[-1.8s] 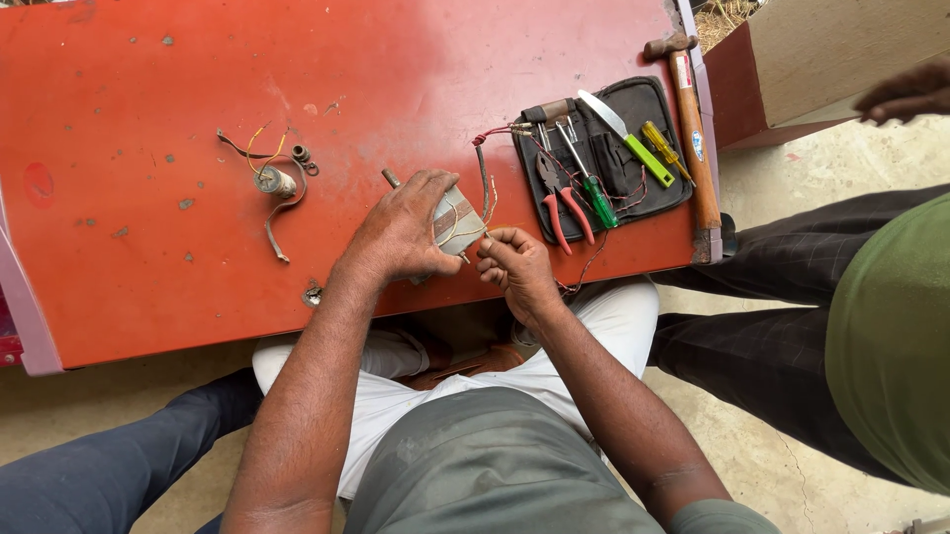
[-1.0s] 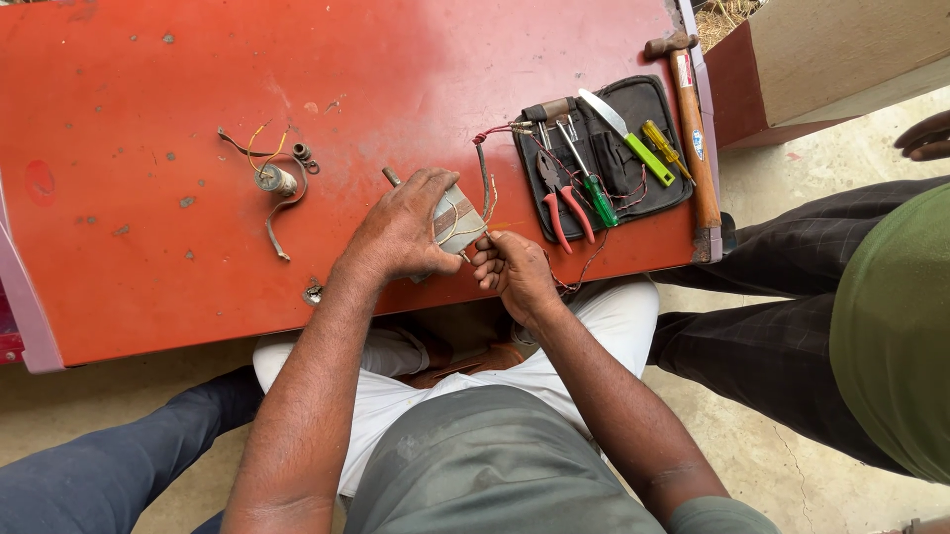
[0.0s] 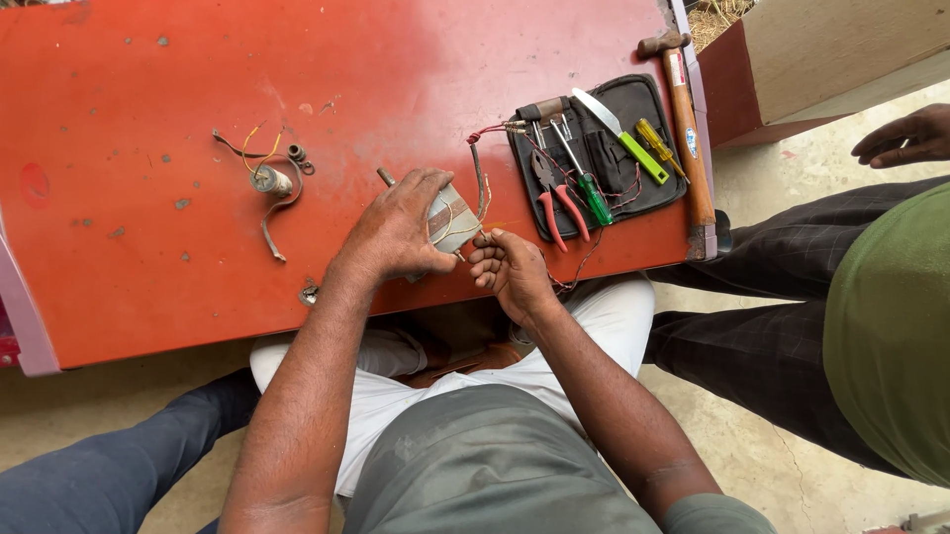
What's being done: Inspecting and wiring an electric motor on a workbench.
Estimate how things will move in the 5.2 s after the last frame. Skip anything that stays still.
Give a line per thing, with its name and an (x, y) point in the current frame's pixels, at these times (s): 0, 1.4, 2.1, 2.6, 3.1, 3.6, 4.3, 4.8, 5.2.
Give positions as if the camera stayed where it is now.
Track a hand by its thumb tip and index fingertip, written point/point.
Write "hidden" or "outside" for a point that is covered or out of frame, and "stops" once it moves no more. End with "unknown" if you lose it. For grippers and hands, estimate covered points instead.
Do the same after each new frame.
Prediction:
right hand: (493, 232)/(479, 240) (490, 236)/(484, 244) (485, 237)/(484, 242) (489, 237)/(482, 244) (499, 235)/(486, 244) (506, 262)/(498, 257) (486, 248)/(483, 241) (486, 237)/(481, 233) (487, 240)/(482, 241)

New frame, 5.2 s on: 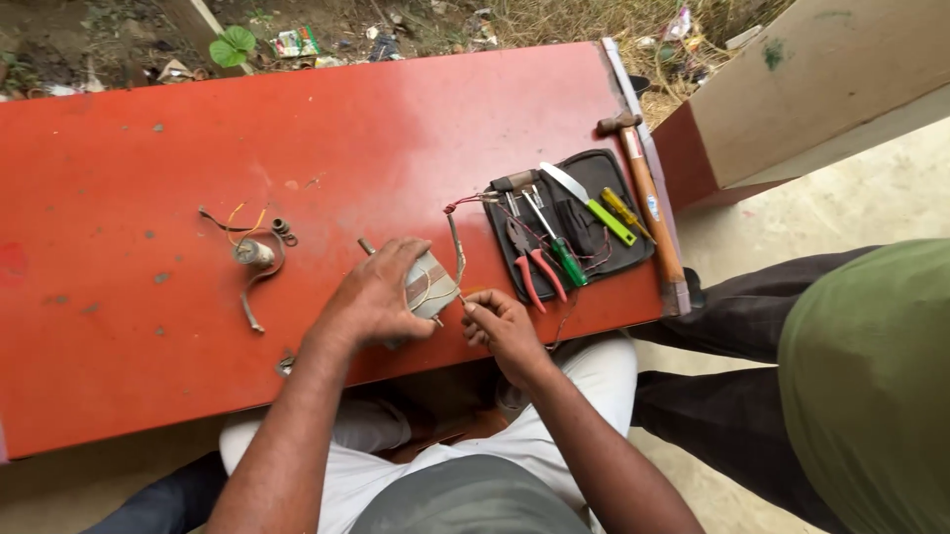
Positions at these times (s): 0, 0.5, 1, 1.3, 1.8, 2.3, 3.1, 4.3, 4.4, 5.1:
grey electric motor: (425, 288) (425, 283) (425, 283) (425, 282) (424, 282) (424, 283) (420, 286) (418, 289) (418, 288) (414, 307)
left hand: (427, 325)/(422, 239) (425, 321)/(423, 238) (424, 322)/(424, 236) (425, 323)/(423, 235) (426, 322)/(424, 236) (426, 324)/(423, 237) (428, 325)/(416, 237) (429, 327)/(412, 243) (428, 331)/(408, 242) (412, 248)/(414, 253)
right hand: (469, 304)/(464, 305) (467, 297)/(464, 301) (469, 297)/(466, 302) (469, 297)/(466, 301) (469, 297)/(466, 301) (470, 297)/(466, 304) (504, 282)/(493, 277) (334, 203)/(331, 201) (380, 195)/(377, 192) (454, 318)/(456, 296)

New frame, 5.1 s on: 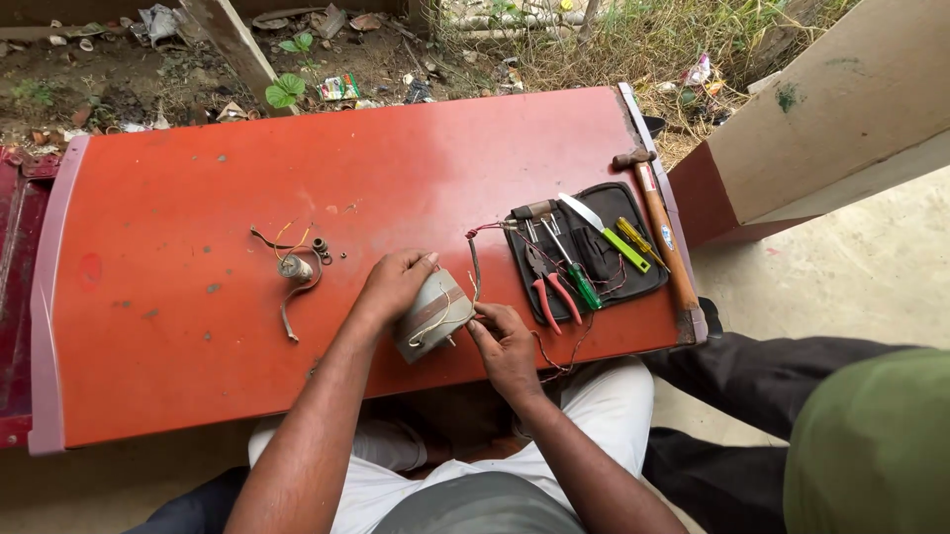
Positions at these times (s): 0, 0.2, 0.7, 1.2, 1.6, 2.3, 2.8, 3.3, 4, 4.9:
grey electric motor: (432, 313) (432, 313) (427, 311) (427, 308) (428, 307) (431, 315) (426, 323) (429, 325) (431, 309) (443, 297)
long thin bolt: hidden hidden hidden hidden hidden (378, 211) (328, 308) (245, 311) (263, 280) (263, 280)
left hand: (433, 257)/(435, 263) (442, 260)/(435, 273) (442, 262)/(437, 267) (443, 258)/(437, 264) (442, 254)/(434, 263) (350, 194)/(355, 207) (332, 336)/(330, 335) (248, 324)/(242, 321) (378, 334)/(352, 295) (459, 335)/(426, 262)
right hand: (470, 325)/(472, 305) (444, 358)/(476, 299) (466, 335)/(476, 305) (474, 316)/(472, 308) (410, 362)/(479, 290) (418, 360)/(479, 292) (415, 368)/(474, 296) (421, 370)/(474, 297) (422, 354)/(478, 284) (480, 316)/(470, 327)

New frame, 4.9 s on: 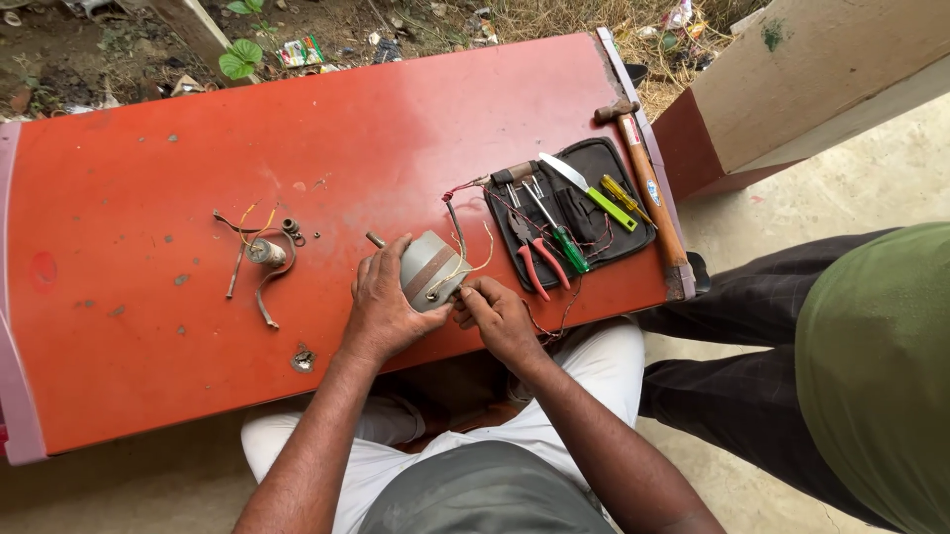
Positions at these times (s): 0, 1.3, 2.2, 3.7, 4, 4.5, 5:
red-handled pliers: (533, 248) (537, 267) (479, 341) (485, 342) (486, 331) (502, 333) (533, 256)
right hand: (467, 288)/(458, 300) (547, 285)/(559, 276) (500, 380)/(464, 350) (514, 372)/(463, 354) (499, 373)/(472, 345) (512, 362)/(503, 319) (523, 282)/(538, 242)

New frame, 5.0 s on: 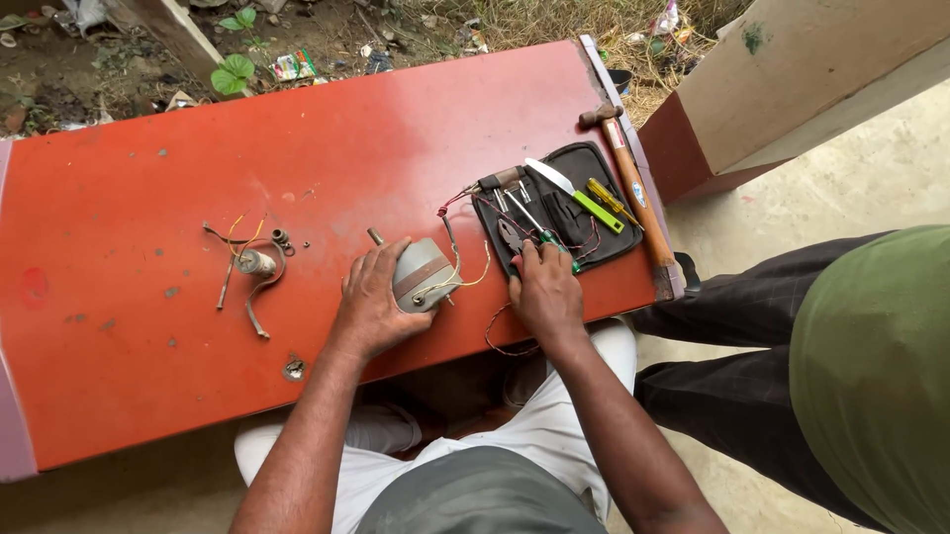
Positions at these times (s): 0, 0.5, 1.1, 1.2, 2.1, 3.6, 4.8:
left hand: (427, 314)/(406, 238) (428, 313)/(406, 238) (428, 313)/(404, 237) (429, 313)/(405, 237) (428, 314)/(404, 236) (405, 262)/(401, 240) (394, 239)/(396, 251)
right hand: (515, 282)/(528, 242) (452, 289)/(442, 307) (444, 296)/(451, 297) (444, 296)/(452, 294) (454, 288)/(446, 299) (455, 282)/(452, 295) (451, 286)/(450, 288)

